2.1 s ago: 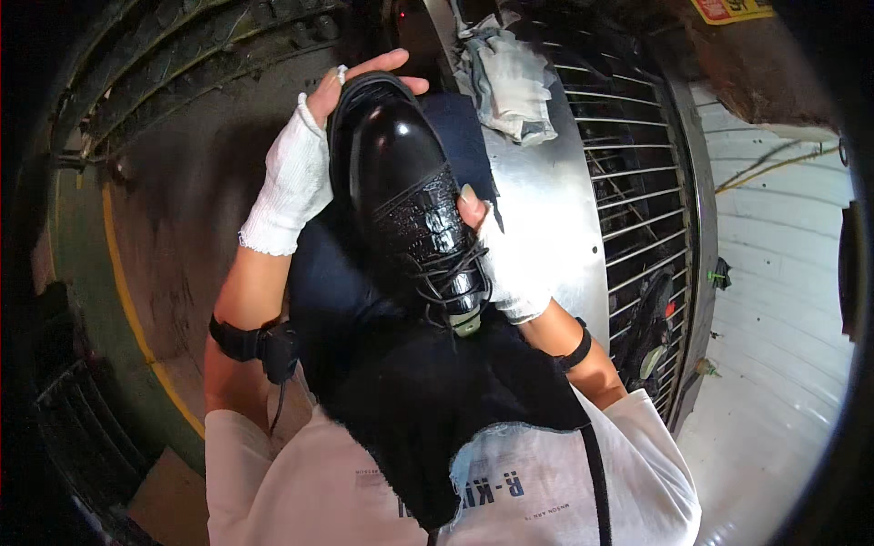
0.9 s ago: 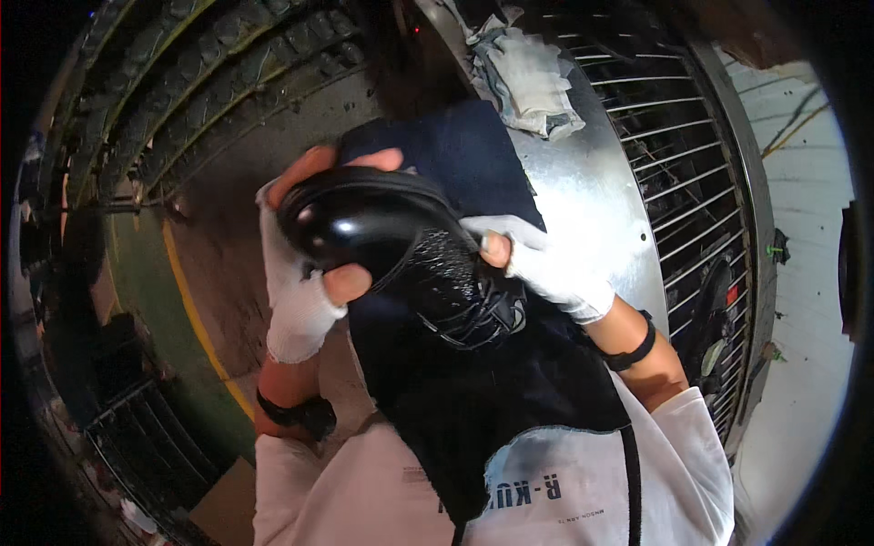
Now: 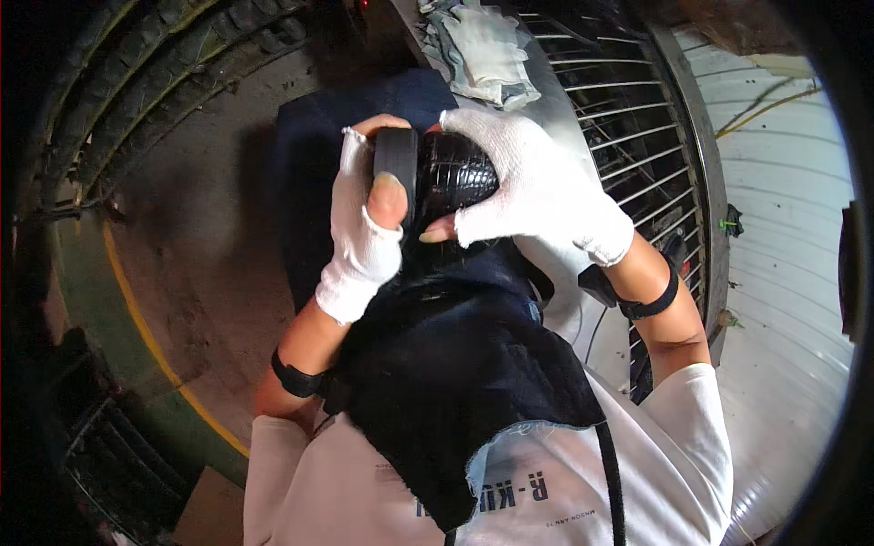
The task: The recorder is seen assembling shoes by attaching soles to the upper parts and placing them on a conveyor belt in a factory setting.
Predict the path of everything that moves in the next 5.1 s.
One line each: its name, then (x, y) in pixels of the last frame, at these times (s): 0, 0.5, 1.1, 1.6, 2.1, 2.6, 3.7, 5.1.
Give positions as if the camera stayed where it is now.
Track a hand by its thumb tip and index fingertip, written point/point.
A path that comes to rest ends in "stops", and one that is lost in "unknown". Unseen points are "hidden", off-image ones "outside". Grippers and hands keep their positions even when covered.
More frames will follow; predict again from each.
black leather shoe upper: (453, 191) (463, 287) (422, 244) (358, 186) (370, 243) (373, 202) (395, 221) (681, 240)
black rubber shoe sole: (395, 184) (404, 295) (372, 240) (413, 154) (411, 211) (382, 120) (381, 266) hidden
left hand: (406, 184)/(402, 124) (383, 241)/(406, 237) (313, 138)/(374, 184) (312, 142)/(358, 111) (285, 172)/(368, 156) (287, 201)/(334, 167) (349, 138)/(322, 92) unknown
right hand: (445, 236)/(442, 132) (456, 348)/(444, 225) (472, 169)/(427, 184) (385, 401)/(378, 344) (436, 281)/(428, 264) (357, 233)/(370, 93) (452, 182)/(430, 180) (671, 240)/(698, 215)

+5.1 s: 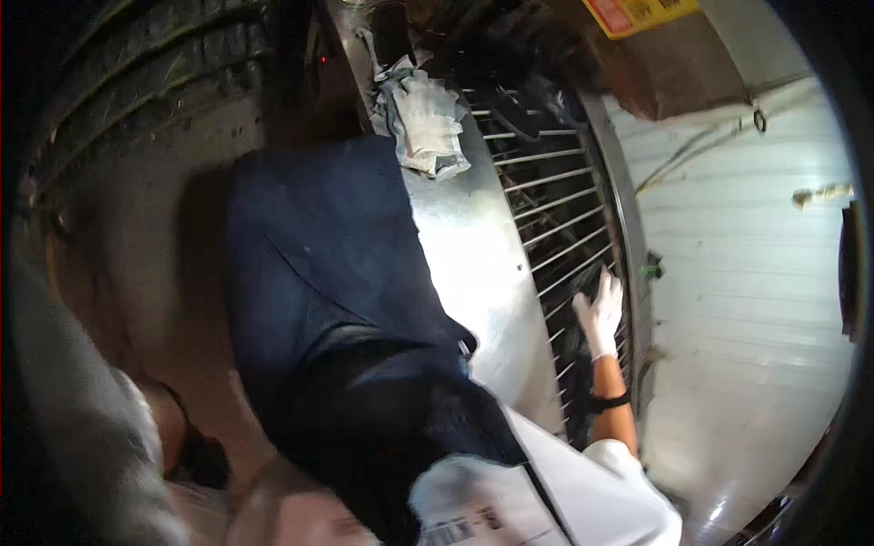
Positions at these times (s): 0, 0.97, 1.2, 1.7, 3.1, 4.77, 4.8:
black leather shoe upper: (590, 293) (589, 344) stops
black rubber shoe sole: (508, 112) (508, 112) (518, 124) (533, 177) (335, 212) (340, 289) (342, 294)
right hand: (583, 295)/(606, 268) (460, 222)/(468, 206) (473, 155)/(481, 146) (535, 139)/(526, 163) (511, 131)/(518, 120) (421, 251)/(402, 258) (426, 251)/(408, 257)

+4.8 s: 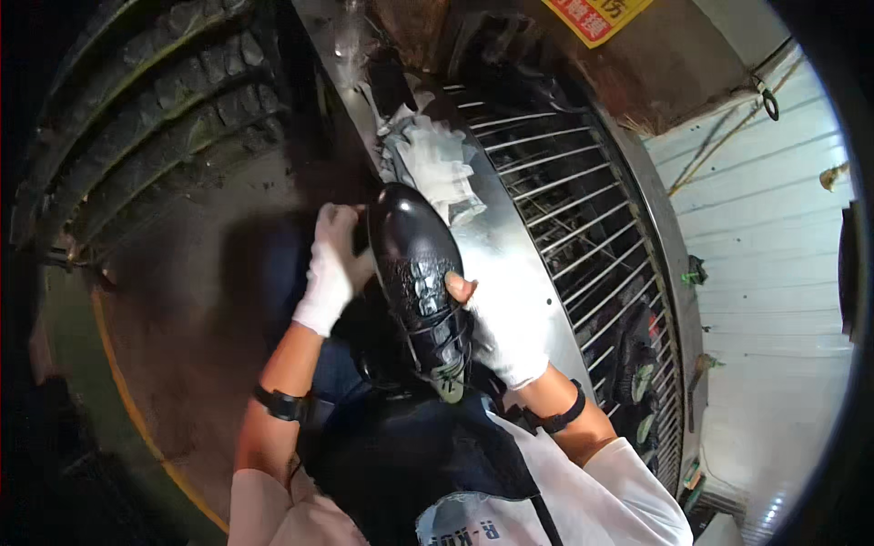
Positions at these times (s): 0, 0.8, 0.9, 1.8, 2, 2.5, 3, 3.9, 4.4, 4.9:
black rubber shoe sole: (369, 328) (282, 287) (281, 289) (294, 290) (321, 270) (371, 320) (351, 350) (341, 380) (369, 280) (370, 319)
black leather shoe upper: (421, 289) (356, 315) (356, 316) (325, 344) (344, 323) (422, 302) (401, 350) (403, 326) (339, 312) (341, 347)
left hand: (377, 237)/(364, 214) (257, 224)/(318, 197) (258, 226)/(320, 198) (288, 385)/(227, 266) (276, 389)/(223, 268) (363, 270)/(373, 245) (363, 366)/(351, 293) (296, 300)/(341, 309) (283, 280)/(344, 269) (258, 294)/(334, 287)
right hand: (452, 283)/(438, 288) (395, 285)/(361, 298) (393, 288)/(361, 299) (405, 334)/(382, 309) (459, 305)/(442, 302) (422, 342)/(411, 262) (393, 394)/(387, 309) (443, 240)/(378, 292) (371, 466)/(366, 420) (391, 363)/(371, 342)

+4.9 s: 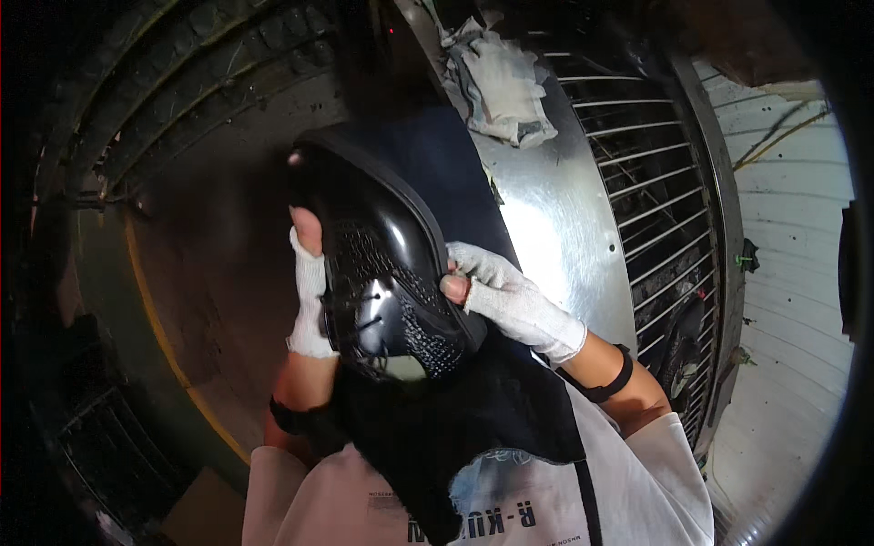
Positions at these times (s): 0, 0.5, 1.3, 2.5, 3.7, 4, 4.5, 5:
black rubber shoe sole: (426, 225) (387, 176) (368, 293) (364, 166) (590, 177) hidden hidden hidden
black leather shoe upper: (382, 266) (383, 275) (350, 321) (396, 169) (642, 230) (681, 308) (697, 296) hidden
black rubber shoe sole: hidden hidden hidden hidden (626, 58) (626, 58) (604, 58) (646, 151)
left hand: (289, 200)/(381, 195) (281, 264)/(332, 202) (325, 121)/(381, 130) (362, 205)/(382, 193) (452, 200)/(463, 179) (431, 235)/(435, 227) (428, 232)/(440, 223) (479, 212)/(493, 193)
right hand: (441, 289)/(418, 264) (391, 296)/(400, 173) (472, 214)/(411, 226) (423, 184)/(431, 190) (631, 204)/(609, 195) (670, 313)/(686, 313) (585, 95)/(595, 93) (655, 91)/(634, 119)

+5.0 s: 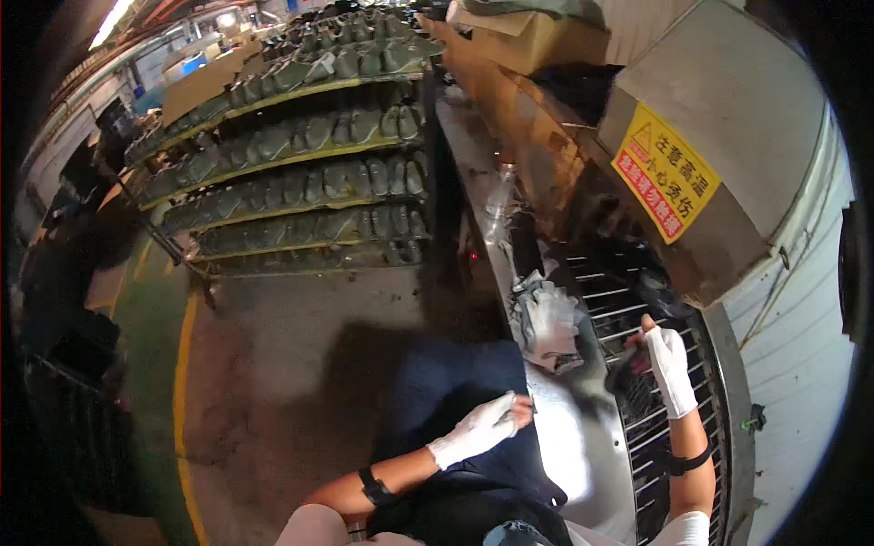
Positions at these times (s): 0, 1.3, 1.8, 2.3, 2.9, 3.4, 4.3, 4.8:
black rubber shoe sole: (628, 371) (502, 382) (495, 409) (496, 429) (474, 423) (456, 362) (461, 382) (485, 380)
black leather shoe upper: hidden (672, 309) (654, 383) (552, 431) (511, 410) (487, 409) (475, 426) (454, 429)
left hand: (517, 416)/(529, 404) (490, 415)/(494, 412) (489, 418)/(493, 409) (508, 370)/(512, 352) (492, 347)/(491, 344) (446, 316)/(479, 310) (485, 418)/(473, 345) (431, 430)/(398, 344)
right hand: (646, 323)/(634, 346) (681, 329)/(681, 318) (650, 385)/(664, 383) (565, 460)/(537, 434) (538, 395)/(517, 400) (520, 391)/(480, 398) (505, 412)/(472, 428) (521, 442)/(492, 440)

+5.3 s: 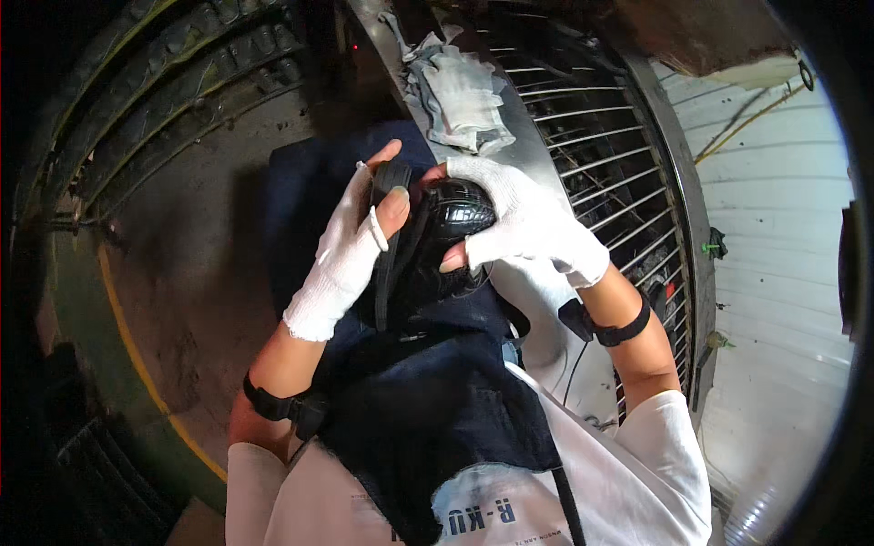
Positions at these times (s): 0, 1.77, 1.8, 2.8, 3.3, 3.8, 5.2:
black rubber shoe sole: (386, 246) (364, 330) (357, 376) (364, 170) (326, 169) (338, 286) (348, 192)
black leather shoe upper: (451, 232) (422, 253) (410, 293) (354, 260) (371, 281) (391, 262) (392, 193)
left hand: (405, 198)/(398, 145) (277, 215)/(325, 208) (265, 224)/(311, 204) (259, 242)/(310, 192) (326, 280)/(303, 217) (294, 133)/(327, 97) (339, 227)/(348, 207)
right hand: (446, 269)/(432, 179) (473, 159)/(376, 200) (468, 154)/(352, 203) (361, 273)/(395, 146) (338, 288)/(333, 130) (418, 219)/(364, 222) (409, 214)/(397, 202)

